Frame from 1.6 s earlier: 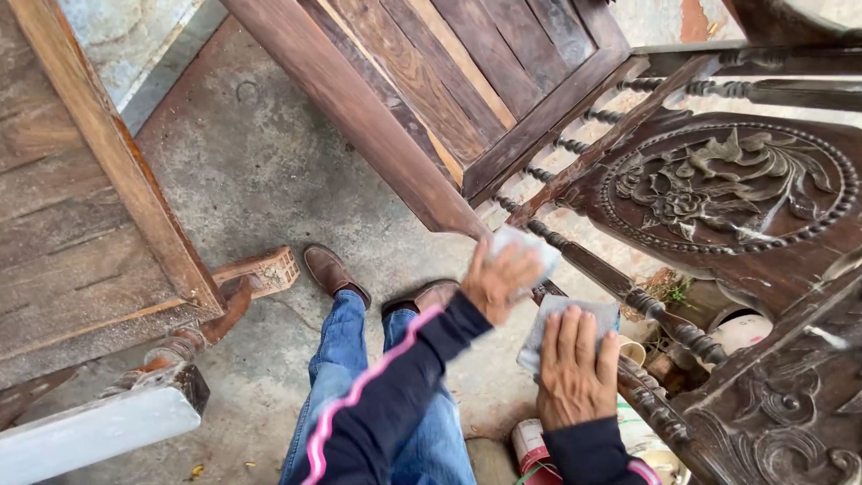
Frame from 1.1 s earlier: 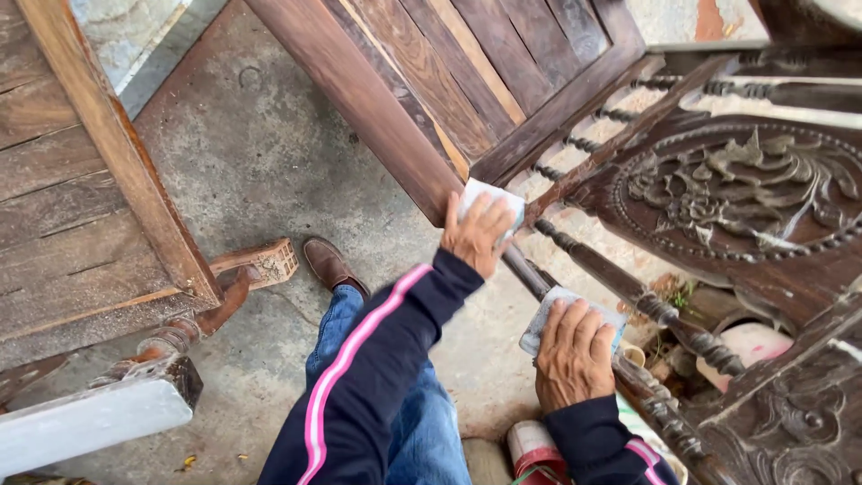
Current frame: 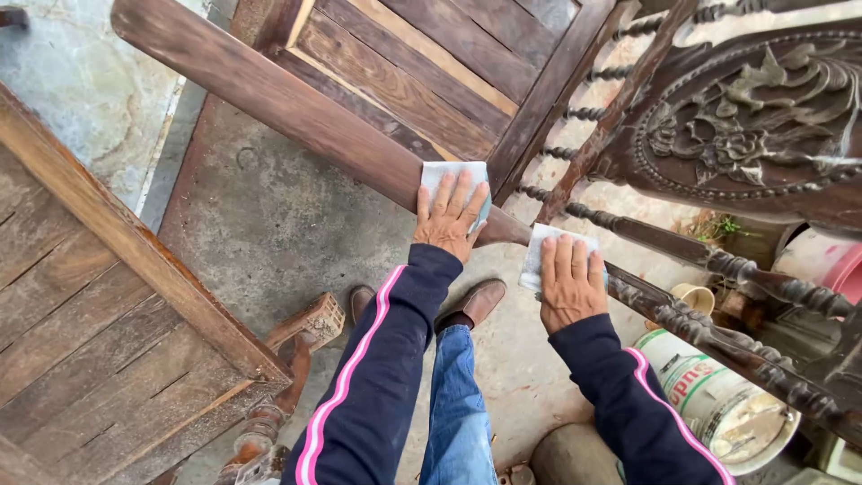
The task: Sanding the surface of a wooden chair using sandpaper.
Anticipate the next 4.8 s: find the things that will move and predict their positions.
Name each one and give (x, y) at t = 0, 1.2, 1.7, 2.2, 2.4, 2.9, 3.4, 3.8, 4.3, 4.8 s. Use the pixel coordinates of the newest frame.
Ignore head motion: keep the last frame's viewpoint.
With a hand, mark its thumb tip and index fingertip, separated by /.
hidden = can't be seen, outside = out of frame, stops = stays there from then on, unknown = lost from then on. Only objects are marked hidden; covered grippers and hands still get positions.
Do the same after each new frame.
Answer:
folded gray-blue sandpaper: (454, 193) (451, 190) (453, 190) (455, 188) (453, 187) (459, 189) (458, 188) (453, 188) (305, 124) (291, 126)
folded gray-blue sandpaper: (562, 259) (544, 246) (576, 269) (581, 269) (526, 226) (534, 223) (538, 236) (523, 222) (430, 219) (376, 189)
left hand: (483, 223)/(485, 187) (480, 223)/(481, 183) (482, 223)/(484, 184) (483, 221)/(485, 182) (479, 225)/(483, 182) (485, 224)/(490, 184) (487, 226)/(489, 183) (480, 223)/(483, 182) (355, 153)/(336, 109) (340, 153)/(315, 106)
right hand: (546, 272)/(547, 233) (539, 260)/(535, 221) (554, 286)/(554, 248) (564, 284)/(566, 246) (519, 247)/(517, 209) (521, 244)/(521, 204) (526, 255)/(534, 220) (509, 233)/(517, 200) (434, 251)/(416, 212) (381, 218)/(357, 180)

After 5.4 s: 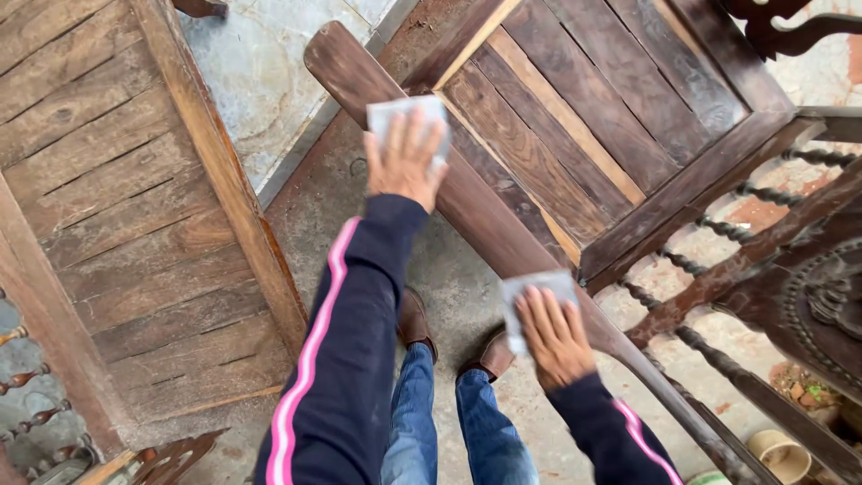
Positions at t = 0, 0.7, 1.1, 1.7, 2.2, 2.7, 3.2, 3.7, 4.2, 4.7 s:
folded gray-blue sandpaper: (408, 128) (370, 104) (368, 98) (365, 102) (370, 103) (366, 100) (363, 100) (366, 97) (367, 97) (554, 332)
folded gray-blue sandpaper: (540, 310) (538, 318) (445, 213) (474, 246) (452, 219) (443, 213) (454, 202) (456, 237) (521, 267) (642, 364)
left hand: (443, 168)/(442, 124) (410, 144)/(397, 95) (409, 141)/(394, 90) (407, 144)/(392, 93) (409, 145)/(395, 94) (406, 140)/(391, 89) (405, 142)/(391, 90) (406, 140)/(395, 90) (406, 140)/(397, 90) (545, 364)/(575, 329)
right hand: (538, 338)/(525, 300) (531, 339)/(518, 298) (450, 246)/(433, 206) (479, 272)/(459, 231) (453, 248)/(435, 205) (452, 249)/(432, 205) (456, 230)/(446, 189) (450, 265)/(439, 219) (513, 290)/(508, 247) (630, 387)/(650, 350)

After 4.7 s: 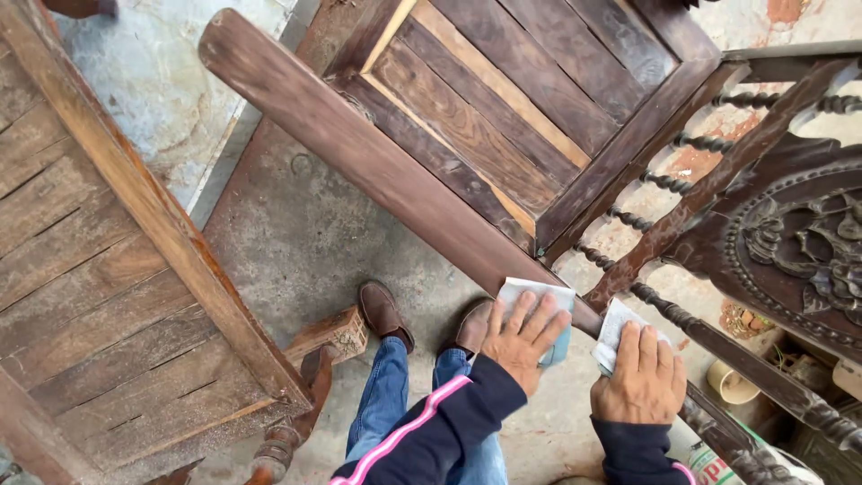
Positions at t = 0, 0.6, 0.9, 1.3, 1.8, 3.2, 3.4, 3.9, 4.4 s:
folded gray-blue sandpaper: (536, 315) (482, 242) (592, 308) (585, 304) (569, 284) (387, 146) (386, 142) (390, 146) (387, 151)
folded gray-blue sandpaper: (626, 337) (633, 335) (643, 334) (634, 331) (637, 328) (607, 318) (549, 268) (529, 269) (606, 341)
left hand: (532, 349)/(556, 309) (519, 311)/(541, 271) (589, 351)/(615, 320) (575, 324)/(593, 294) (588, 325)/(597, 300) (422, 181)/(420, 138) stops
right hand: (618, 361)/(633, 322) (632, 363)/(648, 323) (638, 356)/(656, 322) (631, 359)/(648, 319) (633, 349)/(649, 315) (597, 335)/(600, 299) (550, 300)/(551, 254) (530, 301)/(518, 257) (592, 359)/(589, 318)

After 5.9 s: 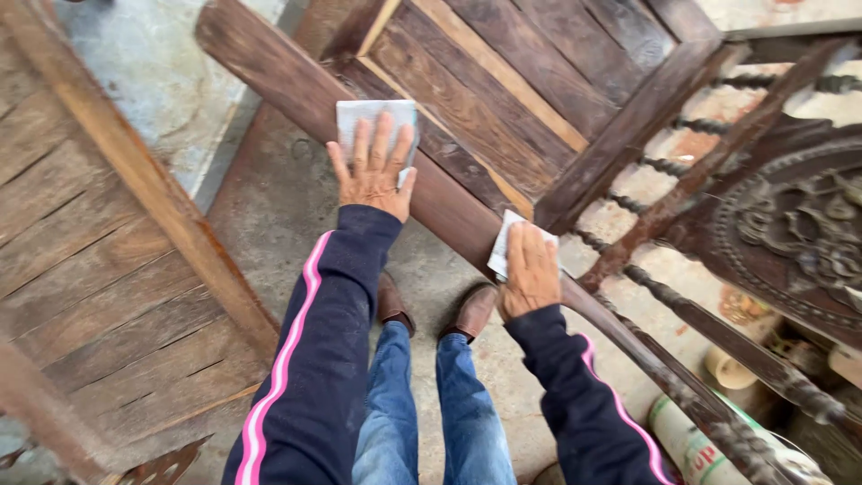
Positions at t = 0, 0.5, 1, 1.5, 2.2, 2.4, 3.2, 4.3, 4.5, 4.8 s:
folded gray-blue sandpaper: (377, 133) (375, 129) (282, 86) (282, 90) (274, 86) (277, 85) (281, 91) (448, 189) (428, 172) (454, 177)
folded gray-blue sandpaper: (521, 247) (456, 222) (396, 180) (368, 182) (408, 217) (448, 255) (402, 168) (601, 318) (604, 320) (609, 314)
left hand: (412, 170)/(409, 127) (403, 166)/(399, 124) (331, 130)/(311, 82) (332, 131)/(308, 82) (328, 128)/(301, 77) (327, 130)/(300, 77) (330, 130)/(308, 80) (419, 207)/(464, 190) (421, 207)/(448, 179) (497, 224)/(506, 191)
right hand: (516, 274)/(518, 225) (451, 253)/(434, 210) (400, 221)/(377, 177) (374, 223)/(349, 181) (415, 252)/(384, 212) (447, 282)/(422, 244) (413, 214)/(398, 160) (608, 324)/(618, 295) (613, 325)/(623, 300) (621, 326)/(627, 316)

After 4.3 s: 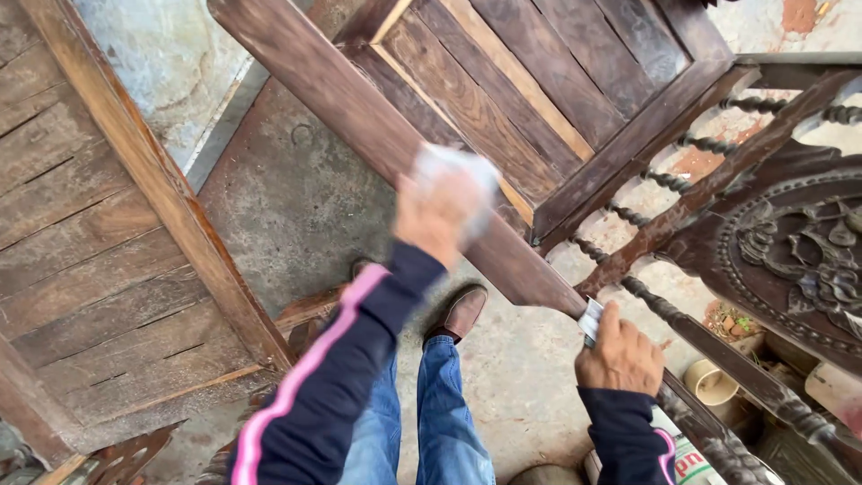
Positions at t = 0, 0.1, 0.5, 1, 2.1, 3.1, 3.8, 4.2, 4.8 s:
folded gray-blue sandpaper: (454, 186) (437, 167) (461, 174) (450, 190) (536, 261) (298, 58) (300, 74) (436, 180) hidden
folded gray-blue sandpaper: (595, 323) (598, 325) (603, 320) (611, 325) (611, 323) (504, 239) (400, 151) (396, 82) (303, 67)
left hand: (424, 200)/(470, 188) (427, 200)/(455, 176) (500, 224)/(512, 191) (487, 231)/(488, 194) (539, 275)/(555, 253) (340, 107)/(332, 59) (345, 120)/(322, 66) (452, 217)/(452, 174) (471, 219)/(466, 178)
right hand: (601, 329)/(613, 302) (606, 331)/(618, 307) (614, 332)/(620, 323) (619, 332)/(626, 334) (621, 334)/(628, 327) (486, 272)/(483, 229) (406, 201)/(376, 152) (421, 118)/(387, 72) (323, 102)/(270, 60)

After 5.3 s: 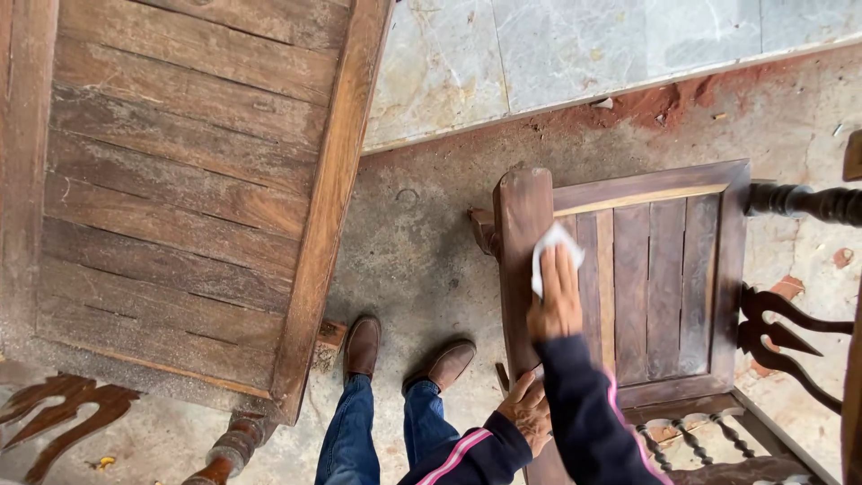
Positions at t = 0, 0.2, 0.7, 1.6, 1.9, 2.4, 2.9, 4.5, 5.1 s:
folded gray-blue sandpaper: (556, 257) (552, 231) (555, 198) (541, 277) (521, 280) (519, 286) (532, 249) (534, 278) (551, 230)
left hand: (553, 421)/(573, 392) (558, 422)/(575, 392) (557, 420)/(578, 391) (559, 424)/(578, 393) (563, 424)/(580, 391) (566, 419)/(582, 391) (557, 427)/(576, 401) (559, 454)/(574, 425) (566, 429)/(582, 403)
right hand: (544, 281)/(548, 242) (538, 258)/(548, 221) (537, 235)/(549, 196) (522, 296)/(519, 256) (513, 309)/(498, 270) (508, 320)/(494, 278) (531, 288)/(511, 243) (520, 292)/(513, 252) (532, 256)/(534, 212)

